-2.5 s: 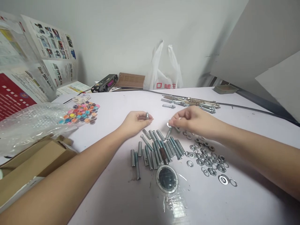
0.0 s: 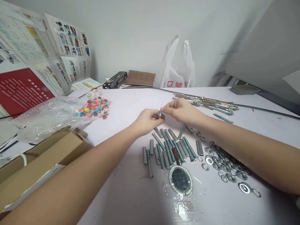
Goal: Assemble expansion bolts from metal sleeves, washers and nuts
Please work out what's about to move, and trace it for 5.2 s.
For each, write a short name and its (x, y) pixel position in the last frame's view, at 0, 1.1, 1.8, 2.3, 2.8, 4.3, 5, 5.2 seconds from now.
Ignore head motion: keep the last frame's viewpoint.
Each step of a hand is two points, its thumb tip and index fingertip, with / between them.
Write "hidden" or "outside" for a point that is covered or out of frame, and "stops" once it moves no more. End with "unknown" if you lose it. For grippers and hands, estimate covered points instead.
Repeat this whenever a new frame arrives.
hex nut: hidden hidden (198, 120) (162, 111) (161, 113) stops
left hand: (165, 121)/(165, 120) (168, 118)/(165, 111) (166, 121)/(166, 116) (167, 121)/(166, 119) stops
right hand: (161, 110)/(164, 116) (208, 150)/(212, 150) (199, 123)/(203, 126) (164, 115)/(160, 114) (163, 116)/(160, 112) (171, 98)/(174, 114) (165, 111)/(165, 119) (166, 111)/(163, 111)

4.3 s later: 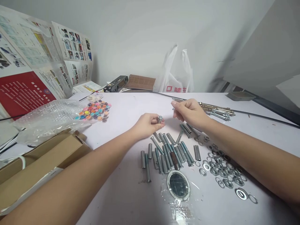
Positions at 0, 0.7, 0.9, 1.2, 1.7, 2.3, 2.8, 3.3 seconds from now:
sleeved expansion bolt: (159, 119) (160, 121) (159, 120) (163, 119) (167, 118) (195, 110) (192, 110) (193, 112)
hex nut: (160, 118) (163, 120) (161, 119) (164, 118) (168, 117) hidden hidden hidden
left hand: (166, 126)/(165, 124) (166, 126)/(166, 124) (166, 126)/(165, 125) (165, 124)/(167, 120) (165, 122)/(167, 120) (160, 114)/(160, 119) (160, 116)/(161, 120) (161, 117)/(161, 121)
right hand: (170, 104)/(172, 119) (164, 116)/(164, 124) (165, 117)/(163, 116) (167, 122)/(163, 119) (167, 115)/(178, 126) (199, 110)/(206, 112) (193, 112)/(200, 113) unknown

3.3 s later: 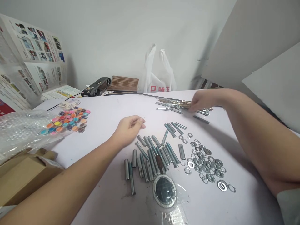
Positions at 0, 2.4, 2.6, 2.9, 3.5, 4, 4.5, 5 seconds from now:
steel bolt: (202, 119) (147, 121) stops
left hand: (144, 119)/(145, 123) (148, 128)/(147, 128) stops

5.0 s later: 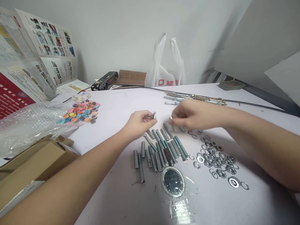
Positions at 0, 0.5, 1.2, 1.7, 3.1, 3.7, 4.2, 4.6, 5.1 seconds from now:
metal sleeve: (172, 122) (158, 108) (155, 115) (155, 115) hidden hidden hidden hidden hidden
flat washer: hidden hidden hidden hidden (198, 132) (178, 119) (156, 115) stops
left hand: (158, 122)/(156, 121) (157, 122)/(156, 121) (156, 124)/(159, 119) (157, 116)/(159, 113) (158, 120)/(158, 118) stops
right hand: (171, 125)/(184, 129) (160, 106)/(158, 111) (157, 120)/(156, 122) (157, 123)/(154, 124) (198, 135)/(213, 128) (181, 120)/(186, 122) (158, 114)/(173, 117) (161, 110)/(175, 114) (156, 112)/(168, 116)

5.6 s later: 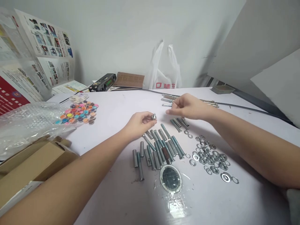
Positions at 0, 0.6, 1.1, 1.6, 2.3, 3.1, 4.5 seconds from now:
hex nut: hidden (199, 139) (184, 123) (157, 113) (155, 115) (156, 116) hidden
left hand: (157, 123)/(156, 120) (159, 121)/(156, 121) (159, 122)/(156, 122) (157, 122)/(159, 120) (157, 123)/(159, 122) (157, 123)/(157, 125) (155, 123)/(160, 126)
right hand: (167, 114)/(179, 116) (201, 145)/(212, 132) (185, 127)/(188, 126) (159, 118)/(159, 116) (156, 119)/(154, 117) (161, 121)/(160, 119) (159, 117)/(166, 124)

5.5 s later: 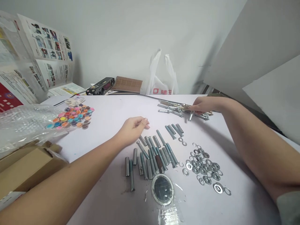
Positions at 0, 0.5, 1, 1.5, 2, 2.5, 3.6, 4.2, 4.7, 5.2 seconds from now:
steel bolt: hidden hidden hidden hidden (177, 125) (176, 127) (149, 124) (150, 124) (151, 127) (152, 125)
metal sleeve: hidden hidden hidden hidden hidden hidden (155, 118) (151, 119) (151, 125) hidden
flat washer: (181, 140) (181, 140) (181, 140) (181, 140) (181, 140) (181, 140) hidden hidden (181, 139) (160, 121)
left hand: (149, 120)/(150, 126) (148, 120)/(150, 127) (149, 120)/(150, 127) (149, 120)/(150, 127) (149, 120)/(150, 128) (149, 121)/(150, 128) (151, 129)/(149, 135) (151, 131)/(154, 132) (151, 132)/(153, 131) (155, 129)/(154, 126)
right hand: (187, 110)/(198, 114) (185, 115)/(192, 115) unknown

